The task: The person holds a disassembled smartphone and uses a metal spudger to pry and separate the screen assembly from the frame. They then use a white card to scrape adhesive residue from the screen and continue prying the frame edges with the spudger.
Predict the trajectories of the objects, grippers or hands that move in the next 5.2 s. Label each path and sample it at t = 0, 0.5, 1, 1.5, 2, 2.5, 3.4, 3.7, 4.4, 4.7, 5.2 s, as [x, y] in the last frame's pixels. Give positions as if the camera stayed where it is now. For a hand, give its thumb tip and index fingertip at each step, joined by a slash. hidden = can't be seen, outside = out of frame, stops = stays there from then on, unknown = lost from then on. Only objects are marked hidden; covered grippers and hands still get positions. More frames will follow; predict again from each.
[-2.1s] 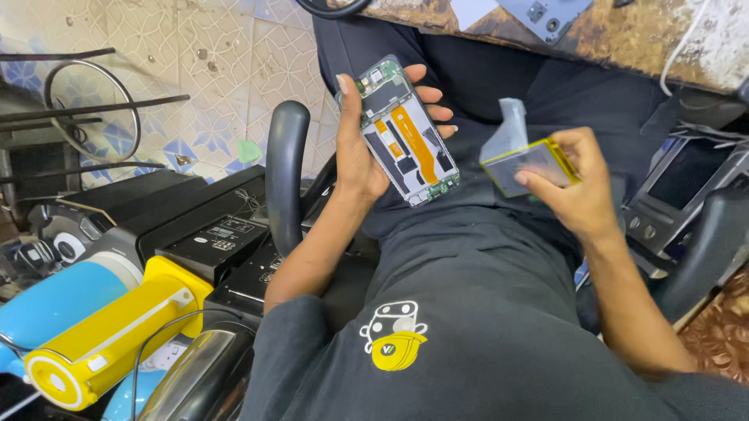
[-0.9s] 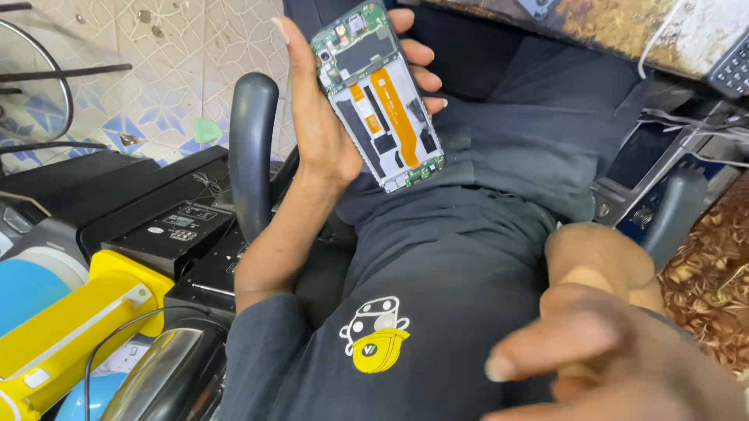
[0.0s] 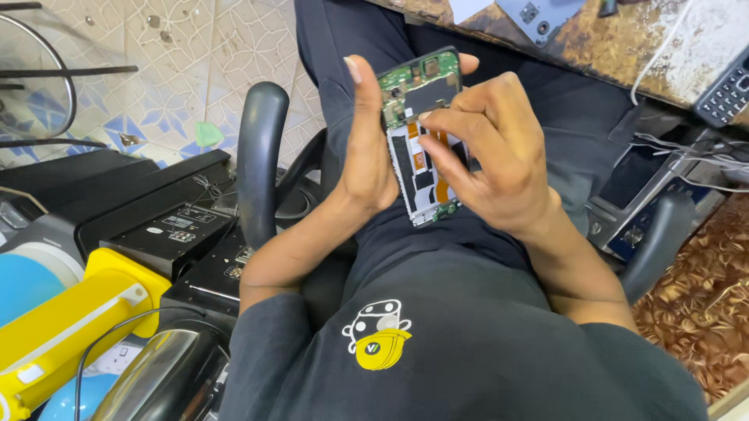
disassembled smartphone: [424, 138] [437, 140] [443, 152] [448, 152] [453, 158] [445, 165] [450, 151] [450, 149] [442, 147] stops
left hand: [351, 69]/[468, 70] [389, 87]/[475, 87] [412, 83]/[464, 131] [392, 76]/[494, 101] [406, 78]/[502, 90] [439, 101]/[496, 91] [424, 84]/[495, 80] [417, 75]/[496, 78] [393, 51]/[497, 72] [395, 51]/[500, 75] [393, 48]/[491, 64]
right hand: [426, 136]/[434, 124] [430, 127]/[441, 135] [443, 134]/[451, 141] [493, 119]/[513, 100] [453, 135]/[457, 136] [447, 146]/[458, 150] [454, 138]/[463, 151] [452, 145]/[455, 161] [473, 192]/[481, 197] [478, 206]/[489, 209] [484, 191]/[490, 188]

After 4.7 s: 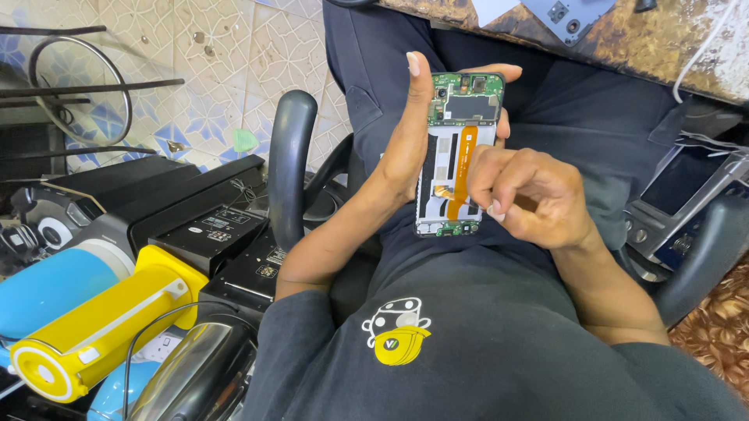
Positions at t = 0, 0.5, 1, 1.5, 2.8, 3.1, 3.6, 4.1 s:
disassembled smartphone: [459, 154] [461, 149] [449, 126] [463, 117] [458, 106] [460, 108] [470, 108] [453, 105]
left hand: [411, 63]/[518, 81] [410, 59]/[509, 70] [387, 66]/[455, 52] [492, 148]/[484, 47] [470, 128]/[495, 86] [471, 130]/[493, 94] [484, 136]/[515, 84] [472, 132]/[497, 82]
right hand: [492, 212]/[505, 216] [500, 197]/[505, 194] [466, 175]/[470, 164] [470, 153]/[483, 135] [466, 156]/[472, 148] [469, 156]/[482, 153] [485, 148]/[486, 153] [483, 146]/[484, 147]

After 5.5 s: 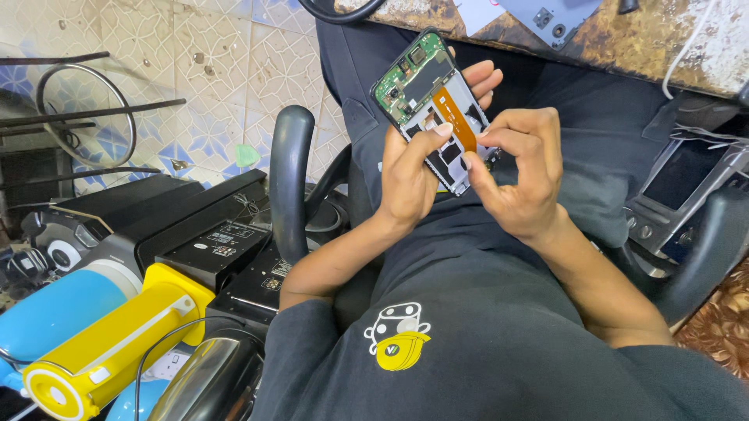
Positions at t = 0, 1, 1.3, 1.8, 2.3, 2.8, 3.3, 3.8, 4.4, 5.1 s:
disassembled smartphone: [438, 112] [446, 124] [462, 106] [483, 111] [505, 121] [500, 120] [499, 119] [495, 122] [452, 139] [407, 125]
left hand: [450, 126]/[462, 66] [374, 101]/[486, 90] [420, 91]/[415, 39] [501, 146]/[482, 42] [521, 172]/[495, 52] [520, 172]/[490, 53] [521, 160]/[491, 62] [520, 168]/[488, 69] [416, 108]/[502, 100] [344, 85]/[443, 65]
right hand: [474, 155]/[488, 145] [505, 168]/[478, 126] [494, 149]/[470, 113] [544, 147]/[514, 106] [536, 133]/[518, 91] [535, 138]/[513, 104] [543, 129]/[521, 118] [534, 133]/[515, 116] [544, 88]/[521, 72] [457, 18]/[431, 13]

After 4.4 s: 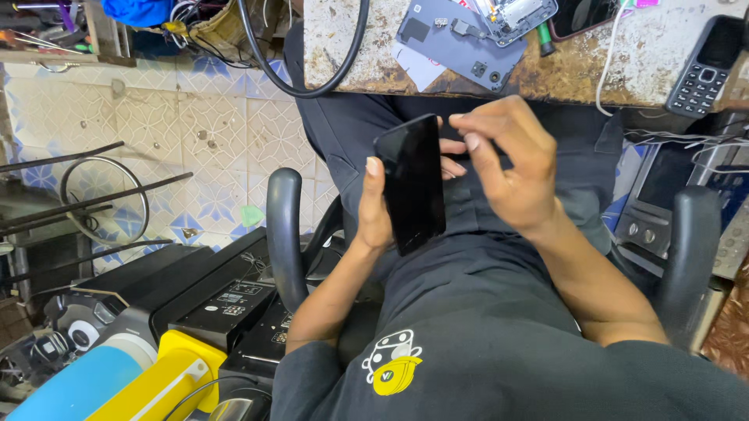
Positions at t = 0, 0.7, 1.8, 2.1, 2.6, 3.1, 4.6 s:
disassembled smartphone: [412, 184] [372, 177] [341, 179] [320, 167] [312, 169] [363, 163] [411, 179]
white card with red print: [418, 67] [418, 67] [418, 67] [418, 67] [418, 67] [427, 52] [526, 165]
left hand: [375, 163]/[449, 146] [314, 153]/[393, 126] [288, 174]/[353, 121] [250, 163]/[326, 120] [237, 166]/[309, 118] [302, 139]/[377, 121] [367, 125]/[444, 113]
right hand: [473, 134]/[452, 125] [392, 92]/[372, 91] [337, 137]/[347, 125] [399, 154]/[409, 150] [429, 125]/[438, 105] [436, 63]/[445, 66] [471, 153]/[433, 106]

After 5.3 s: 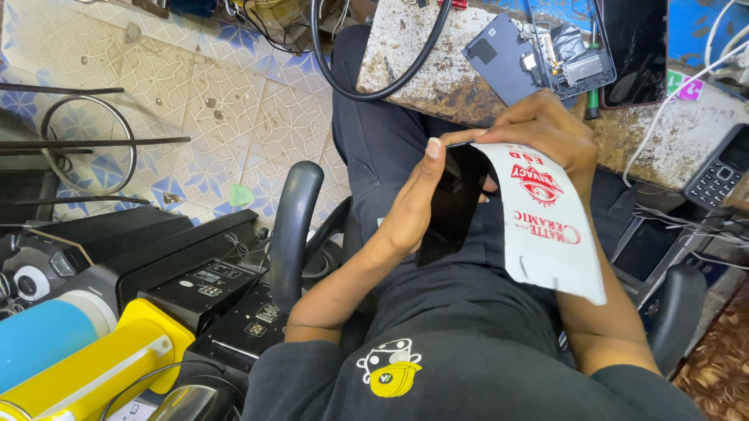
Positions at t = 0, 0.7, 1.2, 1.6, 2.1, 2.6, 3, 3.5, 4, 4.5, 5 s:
white card with red print: [544, 216] [578, 189] [569, 189] [576, 186] [533, 196] [532, 196] [548, 203] [523, 194] [605, 171] [596, 122] [599, 102]
left hand: [433, 148]/[486, 142] [433, 145]/[485, 138] [433, 146]/[484, 137] [433, 149]/[483, 138] [438, 153]/[483, 145] [443, 156]/[488, 149] [447, 158]/[491, 158] [449, 155]/[487, 157] [445, 155]/[504, 159] [432, 153]/[491, 161] [430, 156]/[494, 166]
right hand: [479, 180]/[482, 139] [478, 144]/[483, 137] [476, 142]/[481, 136] [476, 142]/[482, 137] [469, 179]/[477, 138] [473, 173]/[481, 146] [477, 163]/[479, 154] [472, 189]/[480, 153] [500, 158]/[506, 159] [516, 153]/[508, 189] [507, 161]/[504, 198]

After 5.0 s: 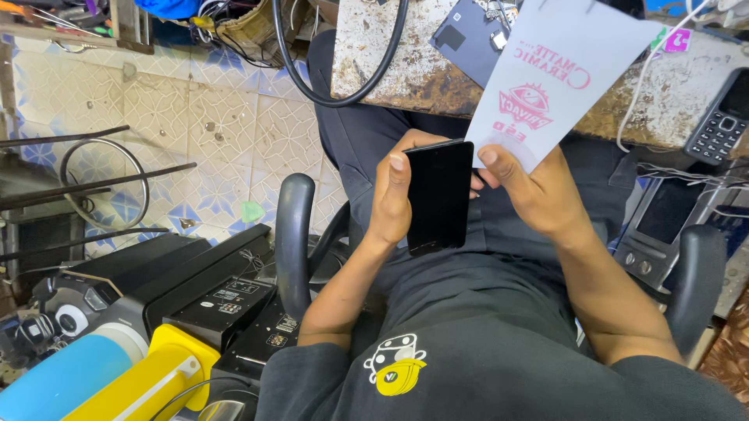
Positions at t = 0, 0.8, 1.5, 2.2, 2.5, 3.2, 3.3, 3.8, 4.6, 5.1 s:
disassembled smartphone: [439, 196] [406, 171] [449, 210] [449, 222] [510, 154] [399, 137] [403, 138] [424, 147] [442, 190] [450, 179]
white card with red print: [552, 80] [531, 171] [529, 147] [468, 164] [663, 113] [548, 215] [551, 224] [539, 225] [550, 220] [565, 167]
left hand: [394, 158]/[465, 157] [340, 129]/[404, 115] [417, 155]/[484, 134] [456, 162]/[487, 146] [346, 133]/[407, 110] [335, 142]/[433, 118] [338, 134]/[442, 131] [368, 131]/[464, 137] [392, 153]/[466, 138] [394, 142]/[465, 114]
right hand: [481, 148]/[485, 186] [451, 205]/[459, 219] [495, 165]/[498, 141] [454, 185]/[455, 166] [599, 138]/[637, 110] [475, 203]/[491, 196] [476, 203]/[488, 211] [480, 183]/[485, 202] [476, 175]/[485, 194] [484, 169]/[497, 165]

